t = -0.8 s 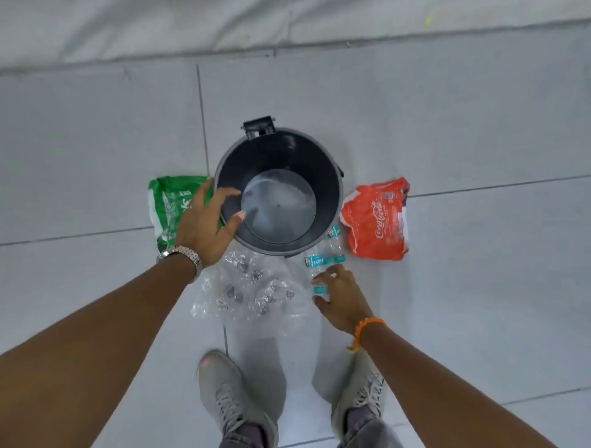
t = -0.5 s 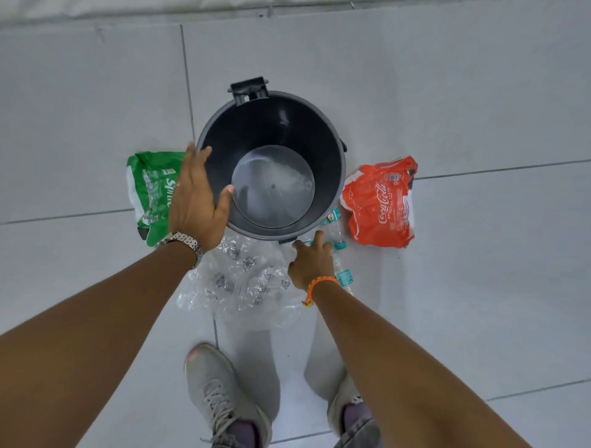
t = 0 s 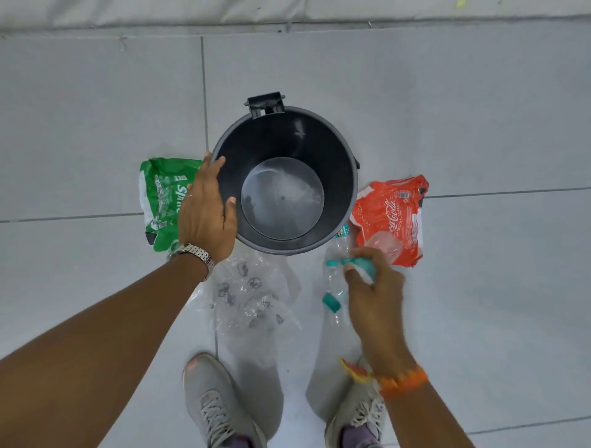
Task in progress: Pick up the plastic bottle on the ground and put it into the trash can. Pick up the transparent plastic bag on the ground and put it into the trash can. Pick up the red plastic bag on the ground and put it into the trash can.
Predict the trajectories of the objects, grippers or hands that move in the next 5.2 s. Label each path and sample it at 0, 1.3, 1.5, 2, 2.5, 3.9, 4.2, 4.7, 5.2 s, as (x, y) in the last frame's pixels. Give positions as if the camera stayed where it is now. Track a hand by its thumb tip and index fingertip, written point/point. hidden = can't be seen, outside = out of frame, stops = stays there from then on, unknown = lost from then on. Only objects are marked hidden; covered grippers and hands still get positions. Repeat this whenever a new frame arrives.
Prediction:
clear plastic bottle with teal label: (371, 260) (271, 184) (271, 184) (271, 184) hidden hidden hidden hidden hidden
clear plastic bottle with teal label: (331, 300) (338, 196) (286, 190) (286, 190) hidden hidden hidden hidden hidden
clear plastic bottle with teal label: (342, 234) (342, 234) (342, 234) (342, 234) hidden (406, 174) (295, 156) (287, 184) (287, 184)
transparent plastic bag: (249, 300) (249, 300) (249, 300) (315, 353) (267, 167) (266, 191) stops
red Coca-Cola plastic bag: (392, 217) (392, 217) (392, 217) (392, 217) (392, 217) (392, 217) (392, 217) (392, 217) (422, 134)
right hand: (348, 261)/(349, 248) (337, 207)/(353, 216) (290, 293)/(297, 307) (371, 354)/(375, 327) (364, 185)/(355, 165) (389, 237)/(386, 220) (311, 192)/(307, 178) (358, 259)/(364, 248) (402, 208)/(394, 190)

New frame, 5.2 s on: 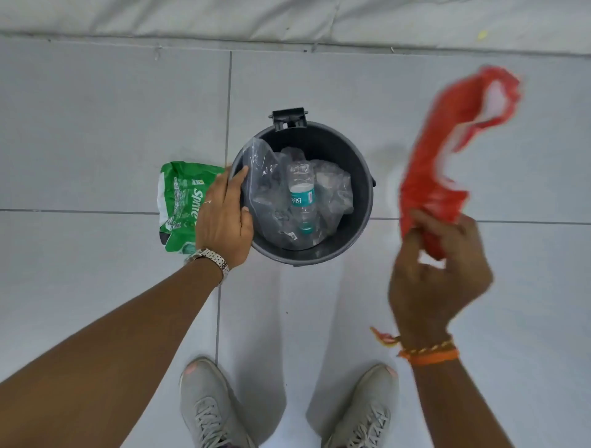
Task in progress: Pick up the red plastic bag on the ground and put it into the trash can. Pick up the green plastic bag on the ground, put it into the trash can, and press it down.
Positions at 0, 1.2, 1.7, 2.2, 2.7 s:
red Coca-Cola plastic bag: (443, 157) (311, 137) stops
green Sprite plastic bag: (186, 204) (187, 194) (312, 166) (298, 180) (299, 183)
left hand: (243, 210)/(241, 169) (211, 251)/(207, 234) (309, 219)/(322, 222) (283, 232)/(293, 164) (293, 243)/(295, 177)
right hand: (417, 228)/(411, 210) (360, 183)/(349, 178) (421, 156)/(406, 143) (300, 240)/(306, 166) (301, 238)/(307, 184)

